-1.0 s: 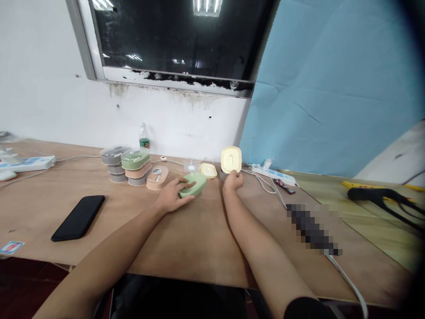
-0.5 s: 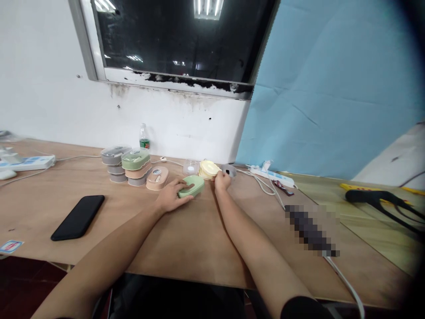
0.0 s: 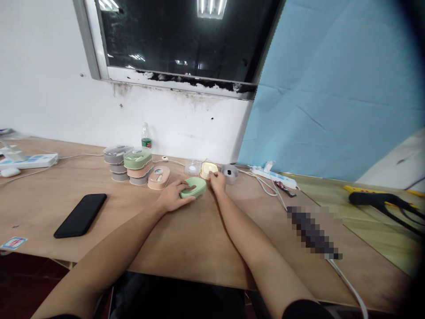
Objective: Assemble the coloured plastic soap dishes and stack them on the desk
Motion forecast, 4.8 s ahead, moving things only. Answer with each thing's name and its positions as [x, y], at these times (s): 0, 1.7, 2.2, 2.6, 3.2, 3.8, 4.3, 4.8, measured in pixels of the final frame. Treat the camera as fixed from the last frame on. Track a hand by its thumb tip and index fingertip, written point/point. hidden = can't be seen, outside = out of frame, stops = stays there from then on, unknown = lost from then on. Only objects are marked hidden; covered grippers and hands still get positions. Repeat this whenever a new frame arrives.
cream soap dish base: [209, 168] [209, 168] [208, 168] [208, 166] [212, 174] [205, 164] [207, 176] [225, 173]
cream soap dish base: [205, 175] [205, 175] [205, 175] [204, 172] [205, 174] [201, 169] [203, 181] [223, 177]
green soap dish shell: [193, 187] [230, 168] stops
right hand: [210, 171]/[211, 176] [238, 170]/[235, 173] [205, 173]/[211, 164] [200, 174]/[207, 166] [210, 185]/[211, 177] [201, 172]/[204, 165] [208, 187]/[207, 176] unknown

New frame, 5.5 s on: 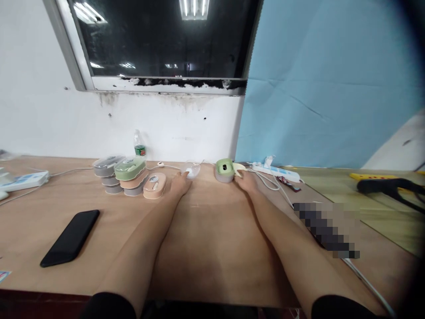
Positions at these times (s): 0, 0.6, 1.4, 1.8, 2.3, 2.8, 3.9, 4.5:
cream soap dish base: [238, 167] [221, 172] [220, 178] stops
cream soap dish base: [237, 174] [220, 178] [224, 183] stops
green soap dish shell: [224, 167] [205, 167] [200, 170] stops
grey soap dish shell: [224, 177] [206, 178] stops
peach soap dish shell: [155, 187] [155, 187] [185, 194] [186, 196] [180, 197] [175, 195] [178, 201] [181, 189]
clear soap dish lid: [155, 181] [155, 181] [185, 189] [185, 187] [199, 186] [186, 170] stops
left hand: [191, 181]/[188, 171] [189, 186]/[185, 172] [190, 202]/[185, 185] unknown
right hand: [236, 176]/[237, 170] [221, 182]/[223, 171] [192, 206]/[188, 186] [195, 197]/[192, 185] [208, 185]/[209, 192] [191, 172]/[186, 176] [180, 213]/[181, 208] [191, 187]/[190, 190]

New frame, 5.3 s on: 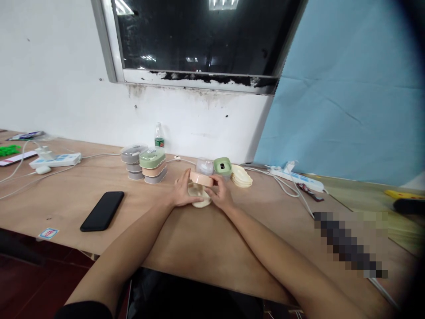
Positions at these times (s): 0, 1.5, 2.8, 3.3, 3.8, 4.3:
peach soap dish shell: [201, 179] [223, 161] stops
cream soap dish base: [200, 198] [202, 198] [220, 172] [252, 166] [241, 172] [243, 169]
left hand: [201, 198]/[190, 169] [203, 195]/[199, 185] [191, 179]/[188, 170] [160, 165]/[152, 155] [160, 164]/[145, 156] [159, 164]/[145, 155]
right hand: [207, 188]/[209, 177] [221, 170]/[225, 167] [222, 187]/[221, 185] [251, 177]/[249, 174] [246, 179]/[244, 176] [247, 176]/[250, 175]

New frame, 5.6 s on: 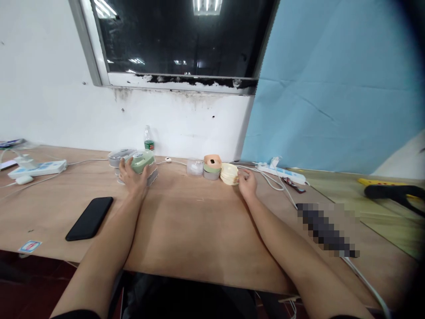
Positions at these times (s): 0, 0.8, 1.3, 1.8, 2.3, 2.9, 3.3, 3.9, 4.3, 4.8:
green soap dish shell: [143, 163] [191, 191] [191, 193] [187, 191] [189, 192] [189, 192] [189, 191] [190, 192] [187, 186] [181, 174]
clear soap dish lid: [143, 158] [190, 185] [192, 180] [193, 167] [193, 167] [195, 166] stops
left hand: [149, 166]/[133, 158] [188, 194]/[185, 179] [188, 202]/[183, 173] [183, 194]/[173, 166] [186, 198]/[185, 181] [187, 198]/[185, 183] [187, 199]/[185, 188] [187, 201]/[185, 186] [186, 197]/[181, 177] [176, 176]/[177, 177]

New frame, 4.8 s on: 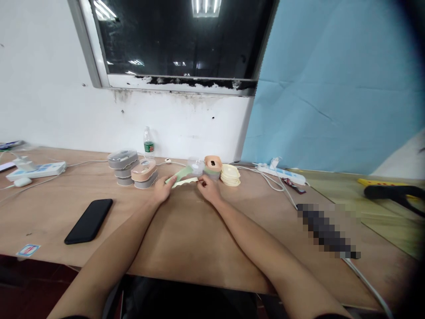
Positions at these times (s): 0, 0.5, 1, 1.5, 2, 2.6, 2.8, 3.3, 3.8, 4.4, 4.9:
green soap dish shell: [181, 175] [180, 175] [187, 182] [186, 179] [183, 168] [213, 160] stops
cream soap dish base: [186, 182] [237, 158] [232, 170] stops
peach soap dish shell: [143, 172] [143, 172] [143, 172] [143, 172] [143, 172] [148, 168] [149, 168] [152, 170] [188, 187] [181, 189] [184, 189]
clear soap dish lid: [143, 166] [143, 166] [143, 166] [143, 166] [143, 166] [147, 163] [148, 163] [152, 165] [189, 181] [193, 161] [196, 164]
left hand: [176, 177]/[176, 178] [178, 181]/[174, 174] [183, 187]/[179, 177] [181, 184]/[178, 177] [181, 181]/[187, 179] [150, 173]/[141, 164] [151, 172]/[141, 164] [157, 173]/[148, 167] [188, 193]/[186, 180] [180, 190]/[173, 169] [183, 193]/[180, 177]
right hand: [200, 182]/[198, 183] [250, 167]/[254, 165] [246, 170]/[248, 172] [223, 174]/[223, 170] [194, 186]/[186, 183] [217, 169]/[213, 163] [213, 174]/[208, 170] [202, 184]/[197, 183] [198, 189]/[197, 174] [200, 169]/[195, 173] [196, 175]/[195, 178]

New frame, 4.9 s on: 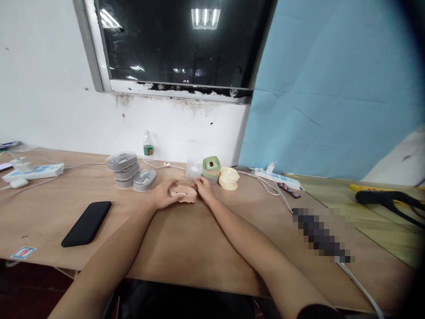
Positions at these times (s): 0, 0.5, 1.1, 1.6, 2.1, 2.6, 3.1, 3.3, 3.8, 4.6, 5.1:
peach soap dish shell: [183, 192] [188, 185] [175, 179] [190, 191] [190, 191] [186, 189] [182, 185] [196, 169] [210, 160] stops
cream soap dish base: hidden [188, 190] [192, 185] [237, 170] [230, 172] stops
grey soap dish: [144, 182] [144, 182] [144, 182] [144, 182] [144, 182] [144, 182] [144, 182] [144, 182] [144, 182] [185, 198] [185, 197]
clear soap dish lid: [144, 176] [144, 176] [144, 176] [144, 176] [144, 176] [144, 176] [144, 176] [144, 176] [144, 176] [183, 190] [176, 175]
left hand: [182, 196]/[179, 180] [178, 184]/[176, 193] [172, 178]/[170, 190] [184, 191]/[183, 194] [184, 192]/[182, 195] [176, 179]/[177, 190] [160, 173]/[170, 178] [167, 175]/[170, 180] [175, 184]/[173, 176] [183, 195]/[180, 183] [174, 180]/[172, 173]
right hand: [195, 179]/[194, 182] [195, 190]/[194, 179] [207, 180]/[208, 183] [249, 170]/[247, 170] [237, 172]/[238, 173] [203, 188]/[201, 180] [199, 193]/[192, 189] [205, 181]/[201, 179] [212, 164]/[211, 164] [193, 196]/[193, 183] [188, 196]/[189, 182]

